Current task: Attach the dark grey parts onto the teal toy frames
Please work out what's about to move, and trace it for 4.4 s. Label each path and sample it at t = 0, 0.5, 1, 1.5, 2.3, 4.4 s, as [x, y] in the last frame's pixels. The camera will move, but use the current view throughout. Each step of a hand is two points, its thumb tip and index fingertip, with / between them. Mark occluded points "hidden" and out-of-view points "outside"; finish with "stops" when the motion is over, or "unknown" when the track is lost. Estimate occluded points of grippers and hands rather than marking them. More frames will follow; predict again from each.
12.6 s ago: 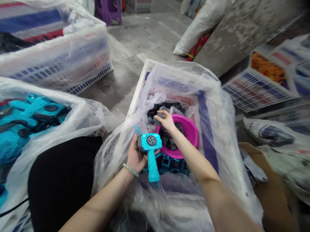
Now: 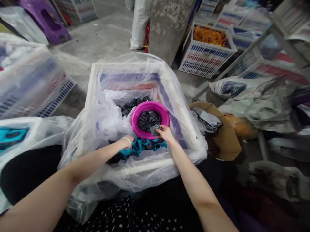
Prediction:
teal toy hammer frame: [127, 152] [136, 163] [117, 158] [103, 161] [109, 157] hidden
dark grey cap: [155, 130] [148, 136] [128, 153] [108, 161] [117, 161] [113, 143]
left hand: [139, 135]/[137, 136] [138, 171]/[139, 150] [127, 163]/[123, 146] [116, 165]/[106, 146] [108, 166]/[108, 145] unknown
right hand: [156, 129]/[157, 128] [148, 134]/[145, 131] [120, 166]/[123, 137] [106, 170]/[104, 148] [114, 169]/[118, 143] [111, 151]/[112, 133]

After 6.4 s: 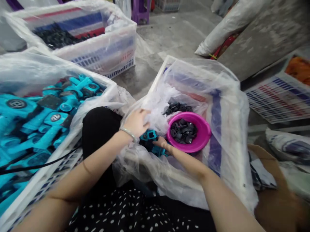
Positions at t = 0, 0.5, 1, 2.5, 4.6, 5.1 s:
teal toy hammer frame: hidden [172, 145] hidden [165, 164] hidden hidden
dark grey cap: hidden hidden hidden [178, 151] [165, 136] [165, 139]
left hand: [150, 125]/[149, 114] [170, 146]/[174, 134] unknown

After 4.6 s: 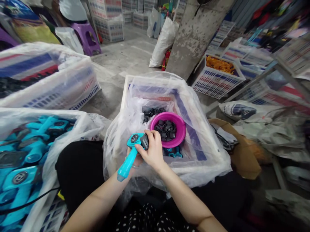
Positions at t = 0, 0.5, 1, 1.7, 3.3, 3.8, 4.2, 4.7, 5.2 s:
dark grey cap: [145, 141] [145, 143] [154, 143] [151, 143] [144, 142] hidden hidden hidden hidden
teal toy hammer frame: hidden hidden hidden hidden hidden hidden [146, 154] [150, 142] [154, 150]
right hand: [136, 145]/[143, 130] [139, 155]/[144, 130] [146, 152]/[148, 129] stops

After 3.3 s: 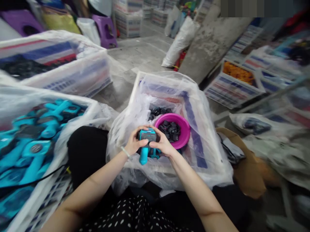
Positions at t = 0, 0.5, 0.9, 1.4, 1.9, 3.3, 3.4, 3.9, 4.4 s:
teal toy hammer frame: hidden hidden [148, 151] [154, 140] [157, 148] [153, 161] [154, 161] [150, 148] [143, 136]
dark grey cap: hidden hidden hidden hidden hidden [161, 146] [162, 146] [153, 138] [137, 127]

